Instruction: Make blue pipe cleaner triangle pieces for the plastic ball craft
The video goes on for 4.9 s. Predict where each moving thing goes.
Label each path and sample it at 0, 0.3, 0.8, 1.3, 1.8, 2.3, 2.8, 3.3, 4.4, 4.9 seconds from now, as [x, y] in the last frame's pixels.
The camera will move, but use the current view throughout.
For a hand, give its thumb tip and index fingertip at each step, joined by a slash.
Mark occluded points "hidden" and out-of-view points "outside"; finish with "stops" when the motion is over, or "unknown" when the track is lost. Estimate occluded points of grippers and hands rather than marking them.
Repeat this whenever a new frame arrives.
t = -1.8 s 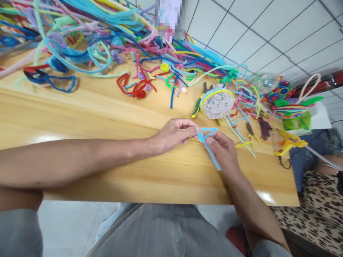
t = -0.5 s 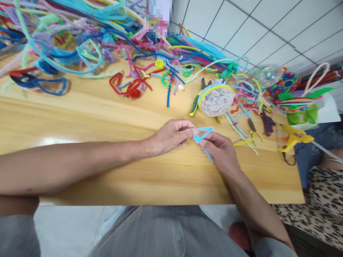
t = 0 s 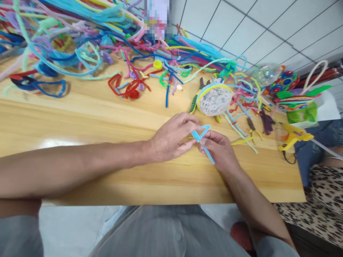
light blue pipe cleaner triangle: [200, 134] [201, 140] [199, 139] [198, 140] [197, 141] [197, 141] [198, 142] [201, 139] [199, 133] [202, 134]
left hand: [195, 139]/[202, 133] [196, 139]/[196, 141] [199, 138]/[198, 139] [199, 139]/[199, 139] [198, 140]/[197, 141] [199, 142]/[195, 142] [197, 139]/[195, 141] [201, 134]/[199, 133] [199, 127]/[197, 128] [202, 134]/[198, 131]

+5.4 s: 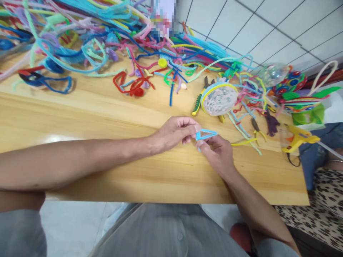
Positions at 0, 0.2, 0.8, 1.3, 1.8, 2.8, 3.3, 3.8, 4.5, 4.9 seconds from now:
light blue pipe cleaner triangle: [204, 135] [204, 134] [204, 135] [204, 135] [203, 134] [204, 136] [203, 139] [203, 144] [200, 142] [204, 139]
left hand: [201, 129]/[199, 134] [201, 129]/[199, 133] [202, 130]/[196, 135] [200, 132]/[197, 136] [204, 143]/[199, 133] [208, 142]/[199, 139] [205, 141]/[201, 142] [203, 143]/[200, 144] [201, 138]/[198, 139] [206, 137]/[201, 135]
right hand: [198, 141]/[199, 146] [199, 141]/[201, 146] [200, 142]/[203, 147] [200, 142]/[202, 146] [200, 142]/[204, 147] [206, 137]/[210, 133] [202, 140]/[206, 132] [208, 137]/[210, 136] [202, 146]/[200, 145] [203, 144]/[201, 144]

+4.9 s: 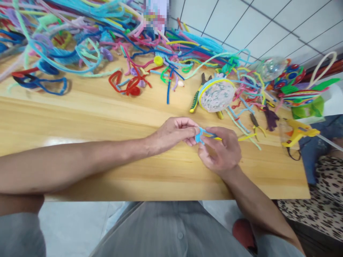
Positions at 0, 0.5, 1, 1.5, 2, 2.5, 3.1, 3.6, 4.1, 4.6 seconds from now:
left hand: [204, 133]/[199, 132] [205, 132]/[198, 132] [204, 124]/[198, 127] [209, 137]/[199, 131] [206, 129]/[196, 128] [206, 131]/[196, 129] [208, 136]/[200, 133] [200, 138]/[196, 137] [197, 138]/[194, 138] [193, 136]/[195, 138]
right hand: [201, 141]/[199, 141] [200, 146]/[202, 139] [202, 136]/[203, 137] [197, 137]/[201, 138] [199, 137]/[202, 139] [196, 136]/[202, 139] [200, 134]/[204, 139] [200, 136]/[201, 138] [197, 137]/[197, 140] [196, 135]/[199, 138]

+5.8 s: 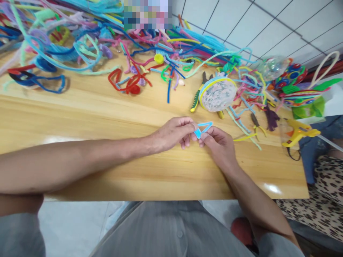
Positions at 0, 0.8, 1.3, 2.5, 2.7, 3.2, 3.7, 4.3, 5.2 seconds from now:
light blue pipe cleaner triangle: [202, 130] [202, 133] [201, 135] [197, 140] [195, 141] [204, 134] [207, 135] stops
left hand: [196, 128]/[196, 133] [207, 136]/[201, 135] [204, 138]/[201, 138] [199, 136]/[196, 137] [199, 136]/[197, 137] [204, 133]/[200, 133] [206, 132]/[202, 135] [205, 136]/[200, 136] [207, 135]/[201, 136]
right hand: [199, 134]/[203, 141] [205, 134]/[206, 131] [203, 135]/[202, 135] [201, 137]/[197, 136] [201, 137]/[197, 136] [201, 136]/[206, 132] [200, 136]/[202, 136] [199, 138]/[200, 139] [199, 138]/[199, 139]

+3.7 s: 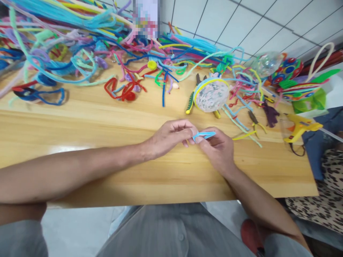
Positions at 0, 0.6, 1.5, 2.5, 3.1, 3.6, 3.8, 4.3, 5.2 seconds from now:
light blue pipe cleaner triangle: [202, 136] [203, 136] [201, 137] [200, 137] [201, 137] [199, 138] [197, 135] [198, 136] [194, 131]
left hand: [199, 133]/[196, 136] [199, 137]/[195, 138] [201, 136]/[196, 137] [199, 136]/[195, 138] [200, 138]/[195, 138] [202, 134]/[192, 139] [204, 145]/[192, 144] [204, 140]/[190, 139] [201, 135]/[186, 134]
right hand: [196, 137]/[198, 137] [195, 139]/[196, 140] [195, 139]/[195, 140] [194, 140]/[197, 141] [202, 133]/[202, 135] [202, 129]/[202, 135] [202, 129]/[203, 134] [205, 128]/[201, 133] [193, 134]/[196, 142]

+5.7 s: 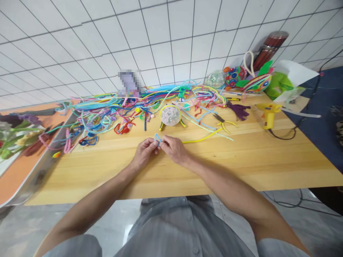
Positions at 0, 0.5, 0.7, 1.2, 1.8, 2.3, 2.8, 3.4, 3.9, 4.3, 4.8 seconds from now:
light blue pipe cleaner triangle: [158, 140] [162, 140] [168, 143] [170, 148] [170, 147] [165, 139] [167, 137] [167, 138] [167, 138] [166, 137] [168, 139]
left hand: [159, 143]/[157, 146] [161, 141]/[161, 144] [166, 145]/[166, 149] [165, 149]/[166, 154] [165, 148]/[166, 154] [161, 139]/[166, 142] [164, 144]/[165, 138] [163, 142]/[166, 142] [164, 143]/[165, 144] [164, 142]/[164, 141] [165, 146]/[163, 137]
right hand: [160, 143]/[162, 148] [173, 131]/[174, 136] [200, 117]/[199, 119] [203, 119]/[203, 121] [212, 115]/[213, 115] [167, 146]/[165, 138] [171, 142]/[168, 139] [171, 143]/[167, 140] [169, 143]/[165, 140] [170, 142]/[171, 138] [169, 142]/[174, 148]

